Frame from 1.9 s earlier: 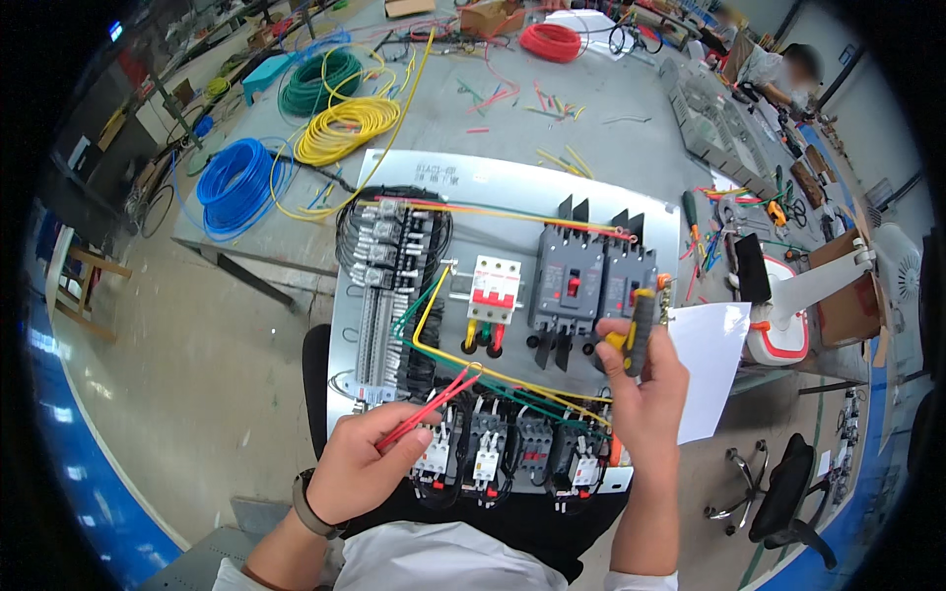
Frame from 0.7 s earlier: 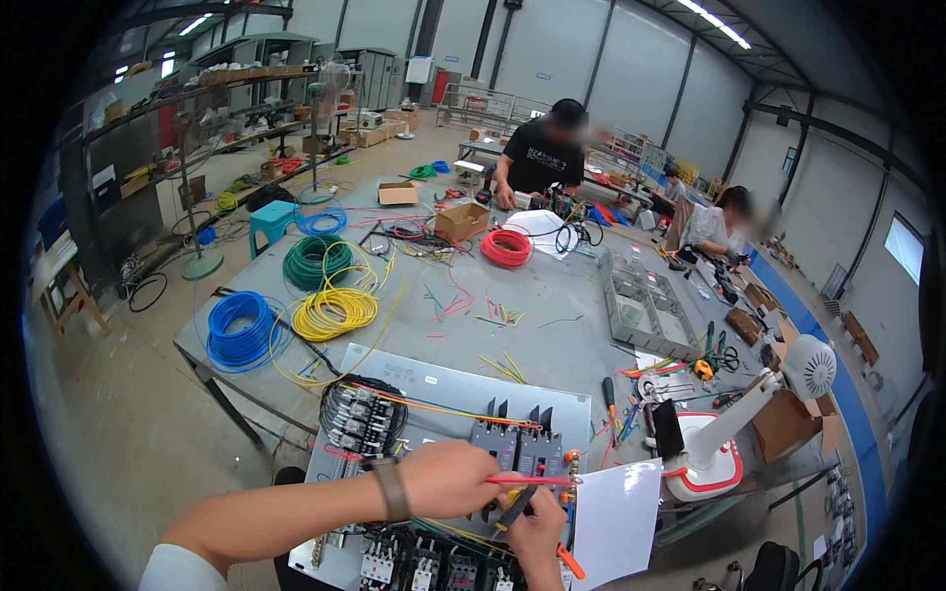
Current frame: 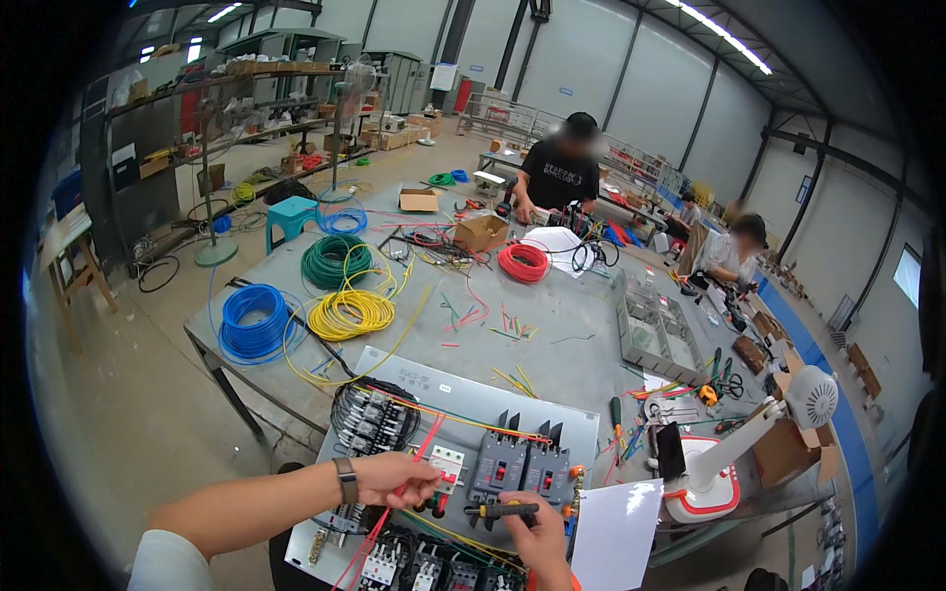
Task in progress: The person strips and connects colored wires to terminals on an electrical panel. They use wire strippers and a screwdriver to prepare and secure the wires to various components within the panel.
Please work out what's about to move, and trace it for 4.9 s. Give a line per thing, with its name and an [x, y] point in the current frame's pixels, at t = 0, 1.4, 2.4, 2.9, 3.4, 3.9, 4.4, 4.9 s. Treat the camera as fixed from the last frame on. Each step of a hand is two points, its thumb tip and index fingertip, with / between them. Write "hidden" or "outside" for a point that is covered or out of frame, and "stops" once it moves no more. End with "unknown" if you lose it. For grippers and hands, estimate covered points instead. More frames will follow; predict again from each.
folded red wire: [396, 495] [365, 499] [365, 507] stops
yellow and gray T-handle wrench: [507, 513] [547, 497] [541, 511] [537, 511] [548, 507] [550, 501] [546, 508] [550, 514]
left hand: [438, 470]/[435, 485] [391, 420]/[390, 395] [489, 522]/[501, 521] [509, 515]/[525, 511] [501, 508]/[528, 502] [507, 508]/[531, 503] [511, 509]/[533, 506] [504, 509]/[525, 507]
right hand: [508, 514]/[506, 501] [522, 500]/[527, 493] [514, 507]/[521, 499] [515, 509]/[521, 498] [528, 505]/[528, 498] [535, 504]/[538, 492] [529, 510]/[530, 499] [530, 509]/[536, 492]

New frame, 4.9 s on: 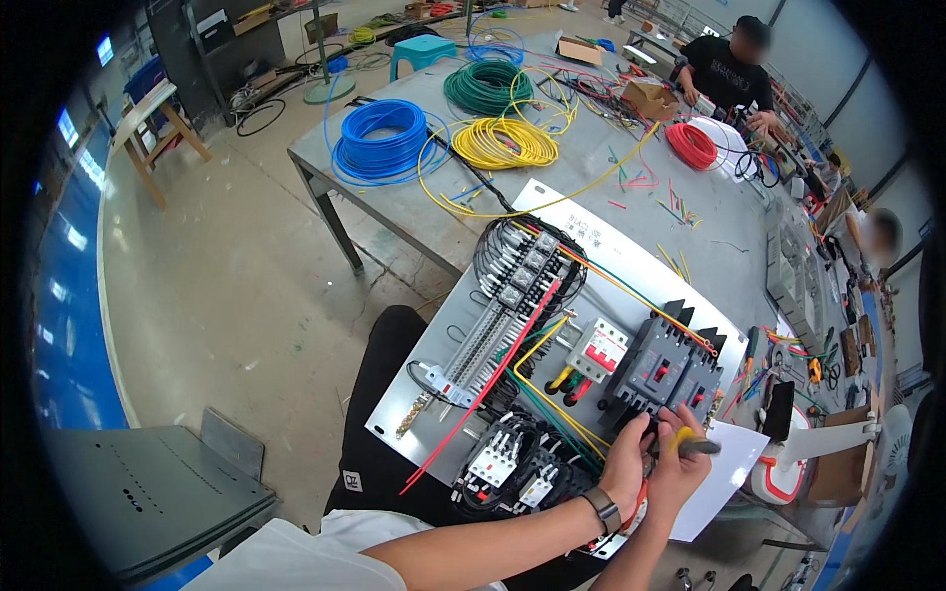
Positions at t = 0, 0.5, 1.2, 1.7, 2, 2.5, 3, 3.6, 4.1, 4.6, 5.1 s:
folded red wire: [492, 384] [492, 384] [492, 384] [492, 384] [492, 384] [492, 384] [492, 384] [490, 380] [482, 366] [494, 382] [499, 382]
yellow and gray T-handle wrench: [683, 439] [688, 438] [684, 438] [662, 440] [672, 439] [675, 439] [726, 489] [735, 501] [725, 503] stops
small silver terminal bolt: hidden hidden hidden hidden hidden hidden [659, 472] [640, 460] [621, 468] [618, 465] [611, 467]
left hand: [639, 416]/[657, 420] [636, 416]/[658, 415] [627, 420]/[647, 421] [623, 417]/[645, 420] [623, 416]/[644, 417] [626, 417]/[642, 420] [647, 464]/[656, 456] [563, 311]/[540, 292] [555, 288]/[543, 291] [572, 305]/[560, 308] [578, 312]/[571, 311]
right hand: [666, 426]/[678, 407] [661, 425]/[672, 408] [661, 426]/[658, 412] [650, 428]/[657, 412] [658, 428]/[658, 412] [658, 428]/[655, 415] [697, 469]/[690, 459] [701, 491]/[700, 472] [686, 496]/[685, 474] stops

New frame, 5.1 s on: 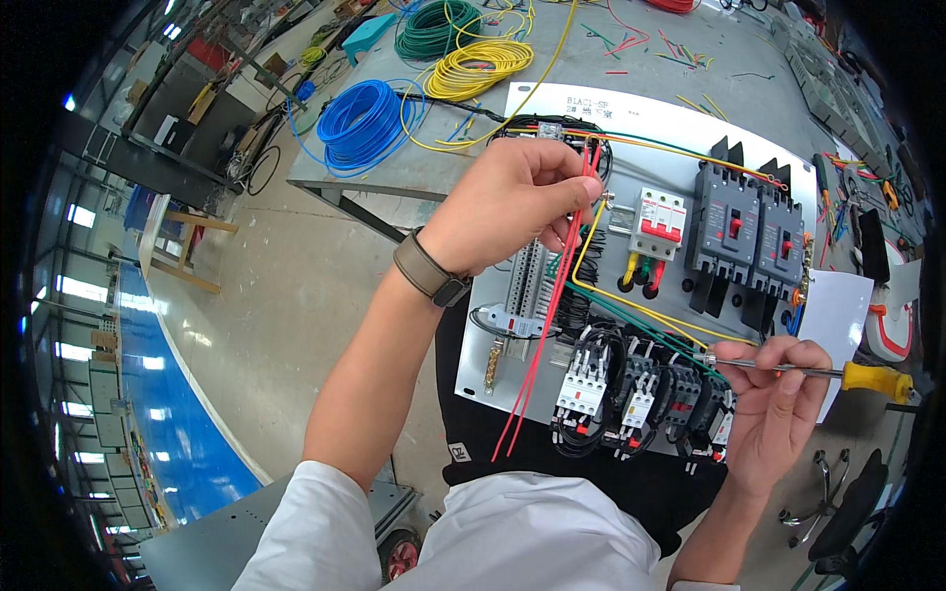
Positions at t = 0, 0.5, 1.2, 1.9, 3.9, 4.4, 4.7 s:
folded red wire: [556, 298] [563, 302] [549, 306] [551, 303] [456, 392] [549, 397] [594, 397]
yellow and gray T-handle wrench: [846, 375] [843, 382] [824, 383] [827, 385] [805, 238] [756, 214] [752, 220]
small silver terminal bolt: [708, 359] [705, 367] [693, 374] [690, 377] [558, 304] [613, 391] [620, 386]
left hand: [599, 185]/[597, 189] [611, 207]/[609, 203] [598, 210]/[582, 210] [594, 217]/[583, 203] [548, 318]/[563, 296] [601, 407]/[623, 376] [610, 397]/[624, 369]
right hand: [795, 374]/[789, 347] [793, 382]/[788, 352] [783, 383]/[778, 354] [779, 385]/[775, 359] [806, 299]/[793, 274] [789, 236]/[781, 224] [810, 282]/[813, 261]

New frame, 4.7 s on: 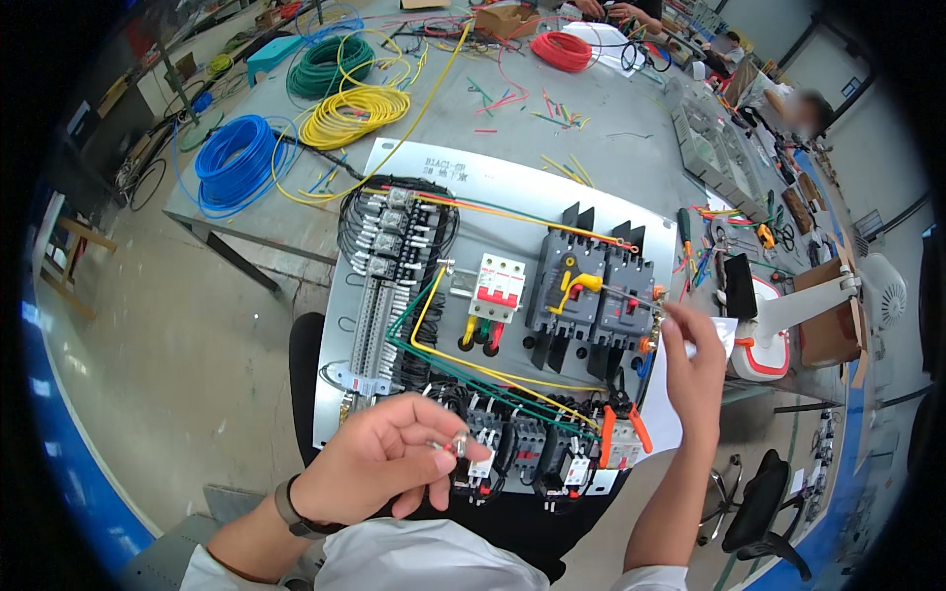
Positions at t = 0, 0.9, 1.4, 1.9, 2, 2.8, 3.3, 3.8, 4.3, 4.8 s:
folded red wire: [440, 452] [473, 457] [481, 463] [478, 464] [479, 464] hidden hidden [316, 517] [375, 469] [428, 423]
orange-handled wire strippers: [621, 414] [663, 427] [535, 460] [537, 458] [546, 458] [483, 545] [483, 537] [476, 522] [460, 506] [483, 514]
small silver terminal bolt: [457, 446] [487, 448] [491, 454] [491, 462] [491, 462] [478, 471] [473, 472] [468, 456] [452, 434] [439, 414]
left hand: [448, 457]/[460, 431] [473, 468]/[475, 442] [479, 475]/[484, 450] [480, 478]/[497, 439] [479, 478]/[495, 438] [453, 481]/[481, 443] [448, 480]/[478, 443] [446, 467]/[471, 426] [437, 455]/[456, 406] [432, 434]/[447, 390]
right hand: [662, 335]/[666, 315] [666, 445]/[657, 408] [493, 474]/[514, 425] [492, 472]/[511, 427] [500, 473]/[521, 426] [498, 559]/[431, 550] [505, 545]/[443, 549] [495, 524]/[437, 535] [480, 506]/[429, 520] [530, 494]/[445, 505]

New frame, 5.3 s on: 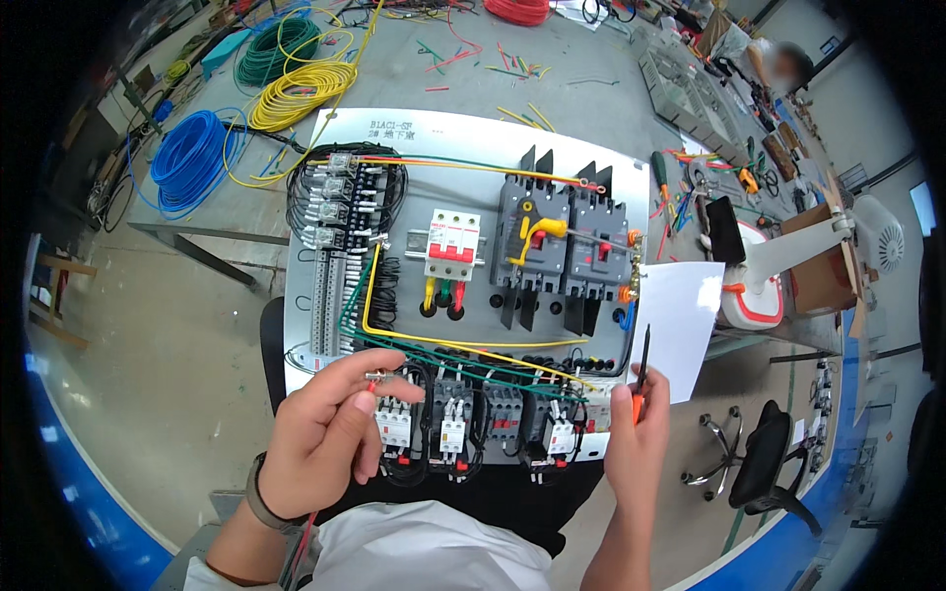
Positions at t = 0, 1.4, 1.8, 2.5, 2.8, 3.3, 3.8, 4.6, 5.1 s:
folded red wire: [309, 525] [247, 477] [358, 327] [379, 311] [391, 292] [403, 255] [390, 269] [387, 250] [371, 251]
orange-handled wire strippers: [639, 392] [598, 365] stops
small silver terminal bolt: [375, 378] hidden [390, 252] [420, 216] [435, 199] [466, 167] [477, 160] [465, 152] [448, 169]
bent yellow wire pair: [367, 328] [367, 328] [367, 328] [377, 321] [376, 301] [373, 289] [361, 293] [340, 273] [321, 267]
left hand: [363, 396]/[392, 358] [381, 402]/[367, 370] [360, 334]/[353, 324] [378, 326]/[368, 315] [388, 303]/[379, 262] [389, 277]/[395, 239] [381, 284]/[382, 243] [376, 267]/[379, 243] [357, 264]/[361, 248]
right hand: [616, 391]/[631, 370] [389, 390]/[377, 363] [394, 248]/[391, 243] [406, 229]/[405, 226] [433, 196]/[430, 193] [466, 184]/[461, 154] [474, 173]/[473, 152] [464, 161]/[466, 143] [441, 184]/[443, 165]

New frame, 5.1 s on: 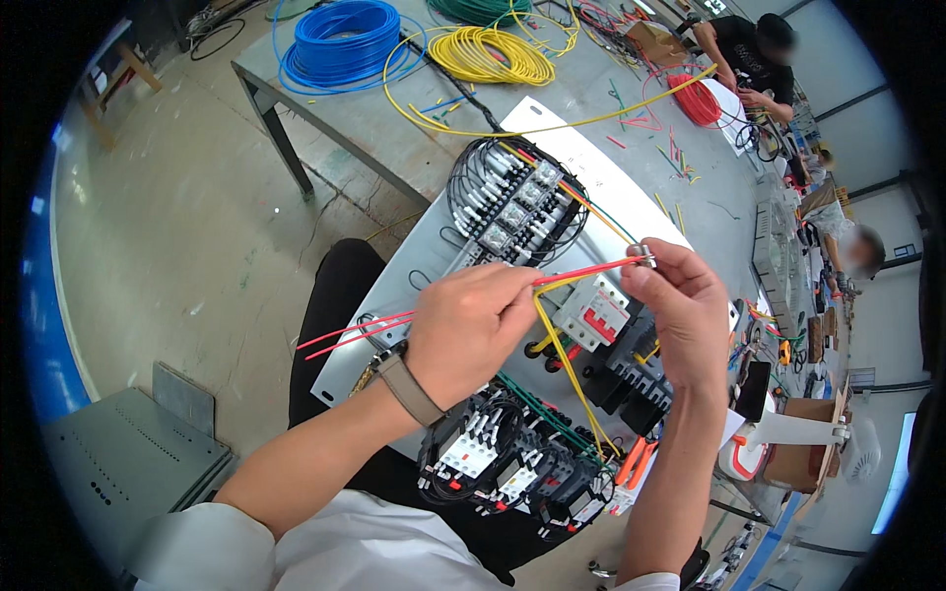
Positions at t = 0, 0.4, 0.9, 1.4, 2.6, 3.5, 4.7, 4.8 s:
folded red wire: [540, 282] [527, 275] [381, 357] [377, 372] hidden [602, 476] [652, 539] [642, 522]
small silver terminal bolt: [646, 257] [656, 248] hidden hidden hidden hidden [722, 487] [704, 474]
bent yellow wire pair: [535, 295] [601, 332] stops
left hand: [526, 289]/[535, 275] [511, 286]/[523, 268] [564, 348]/[581, 325] [579, 369]/[589, 356] [636, 454]/[680, 355] [649, 407]/[662, 393] [602, 544]/[578, 533] [603, 558]/[587, 556]
right hand: [638, 268]/[640, 247] [655, 267]/[660, 244] [617, 363]/[628, 353] [622, 381]/[641, 385] [666, 383]/[696, 371] [693, 420]/[716, 391] [680, 579]/[692, 552] [675, 554]/[650, 518]

